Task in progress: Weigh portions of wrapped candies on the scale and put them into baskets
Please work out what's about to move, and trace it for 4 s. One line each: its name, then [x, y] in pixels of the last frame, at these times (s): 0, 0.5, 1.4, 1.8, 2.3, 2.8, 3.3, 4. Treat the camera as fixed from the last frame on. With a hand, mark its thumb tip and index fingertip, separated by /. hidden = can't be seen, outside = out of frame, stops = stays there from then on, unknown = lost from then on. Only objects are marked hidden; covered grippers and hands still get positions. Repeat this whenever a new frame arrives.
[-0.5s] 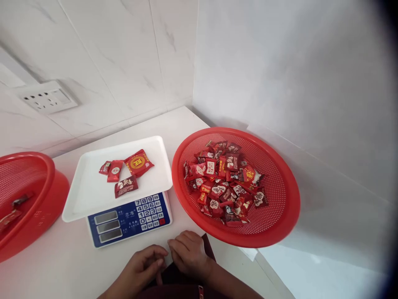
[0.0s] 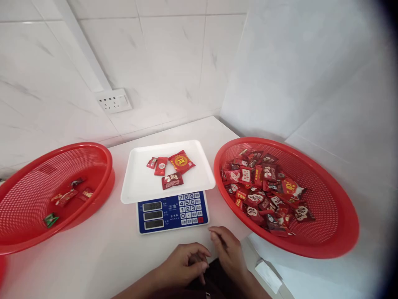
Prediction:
red candy packet with yellow circle: [181, 161] [181, 161] [181, 161] [181, 161] [173, 166] [178, 168] stops
dark red candy packet with white lettering: [172, 180] [172, 180] [166, 186] [156, 182] [166, 188] [164, 187] [164, 186] [162, 180]
red candy packet with white emblem: [161, 166] [161, 166] [159, 171] [159, 172] [158, 175] [158, 175] [158, 175] [161, 167]
left hand: [210, 267]/[211, 260] [203, 278]/[210, 269] [203, 280]/[212, 268] [203, 281]/[211, 266] [205, 281]/[211, 267] [198, 266]/[202, 262] [165, 192]/[166, 185] [155, 178]/[159, 170]
right hand: [214, 235]/[207, 232] [179, 186]/[174, 177] [157, 178]/[160, 167] [140, 182]/[144, 166] [162, 177]/[168, 162] [206, 220]/[202, 213] [210, 227]/[207, 220] [210, 227]/[207, 220]

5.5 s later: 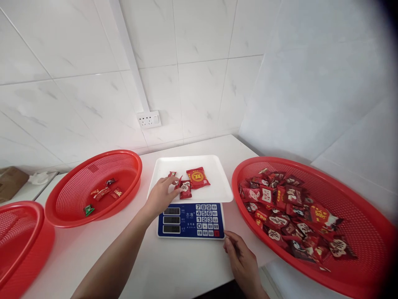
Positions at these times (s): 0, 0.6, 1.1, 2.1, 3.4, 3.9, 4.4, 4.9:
left hand: [180, 188]/[180, 181] [173, 177]/[175, 174] [177, 177]/[178, 170] [203, 189]/[204, 175] unknown
right hand: [226, 240]/[223, 233] [226, 240]/[223, 233] [226, 240]/[223, 233] [226, 241]/[223, 234] [225, 242]/[219, 234] [271, 219]/[259, 207] [247, 200]/[245, 181] [295, 211]/[296, 210]

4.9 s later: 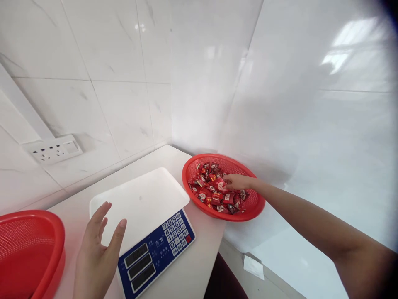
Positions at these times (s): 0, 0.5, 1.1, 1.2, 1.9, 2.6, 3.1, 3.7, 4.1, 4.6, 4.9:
pink-red candy packet with heart: hidden hidden [201, 170] [180, 178] [152, 204] stops
left hand: [124, 216]/[108, 201] [123, 220]/[106, 204] [131, 220]/[119, 204] [134, 221]/[125, 204] [131, 219]/[121, 204] [136, 220]/[128, 204] [138, 220]/[131, 204] stops
right hand: [224, 187]/[224, 186] [209, 197]/[203, 190] [199, 176]/[200, 176] [181, 186]/[183, 184] [198, 174]/[193, 166] [191, 185]/[191, 181] [199, 182]/[199, 180] [220, 201]/[222, 203] [216, 202]/[215, 203] [215, 197]/[210, 195] [216, 198]/[211, 184]

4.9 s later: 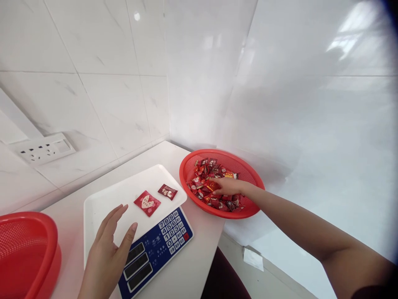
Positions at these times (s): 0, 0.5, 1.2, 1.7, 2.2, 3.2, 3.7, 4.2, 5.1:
large red candy packet with white label: hidden [214, 177] [146, 193] [125, 215] stops
left hand: [134, 220]/[127, 205] [130, 222]/[126, 206] [138, 228]/[132, 206] [142, 229]/[138, 210] [139, 228]/[136, 211] [139, 228]/[135, 210] [138, 230]/[134, 210] [139, 230]/[134, 210] [134, 236]/[130, 216]
right hand: [215, 194]/[209, 180] [217, 180]/[211, 175] [158, 186]/[153, 174] [221, 180]/[215, 171] unknown

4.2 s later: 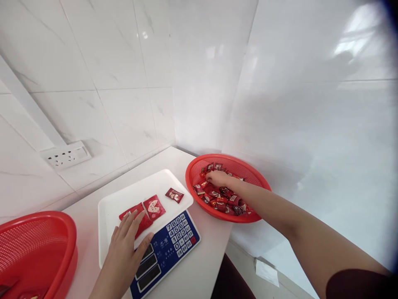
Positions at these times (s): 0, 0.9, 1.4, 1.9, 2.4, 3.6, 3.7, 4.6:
pink-red candy packet with heart: [154, 208] [154, 208] [154, 208] [154, 208] hidden [163, 219] [162, 219] [162, 216]
small maroon candy: [174, 195] [174, 195] [174, 195] [174, 195] [167, 201] [168, 206] stops
large red candy packet with white label: [135, 218] [135, 218] [135, 218] [135, 218] [136, 220] [134, 219] [134, 219] [133, 210]
left hand: [148, 230]/[144, 212] [144, 236]/[140, 217] [147, 236]/[142, 217] [171, 223]/[161, 203] [180, 226]/[173, 204] [175, 224]/[167, 199] [171, 224]/[163, 200] [173, 209]/[168, 192]

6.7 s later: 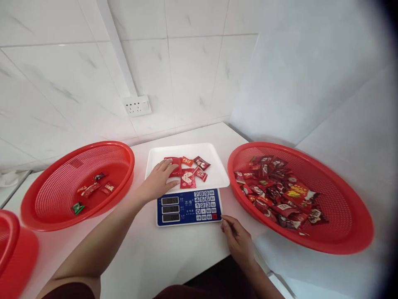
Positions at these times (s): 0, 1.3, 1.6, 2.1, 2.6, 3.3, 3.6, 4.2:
pink-red candy packet with heart: [188, 178] hidden hidden hidden hidden [184, 161] stops
small maroon candy: [201, 174] [201, 174] [201, 174] [207, 177] [201, 175] [192, 171] [196, 173] [196, 173]
large red candy packet with white label: [173, 166] [190, 180] [191, 171] [192, 174] [191, 176] [175, 163] [172, 165] [177, 180]
dark brown candy with white print: [201, 163] [201, 163] [201, 163] [206, 165] [201, 166] [192, 160] stops
left hand: [179, 180]/[179, 167] [193, 187]/[196, 165] [196, 175]/[196, 162] [216, 177]/[209, 160] [209, 173]/[205, 165] [184, 145]/[184, 150] [183, 148]/[181, 150] [186, 165]/[187, 164]

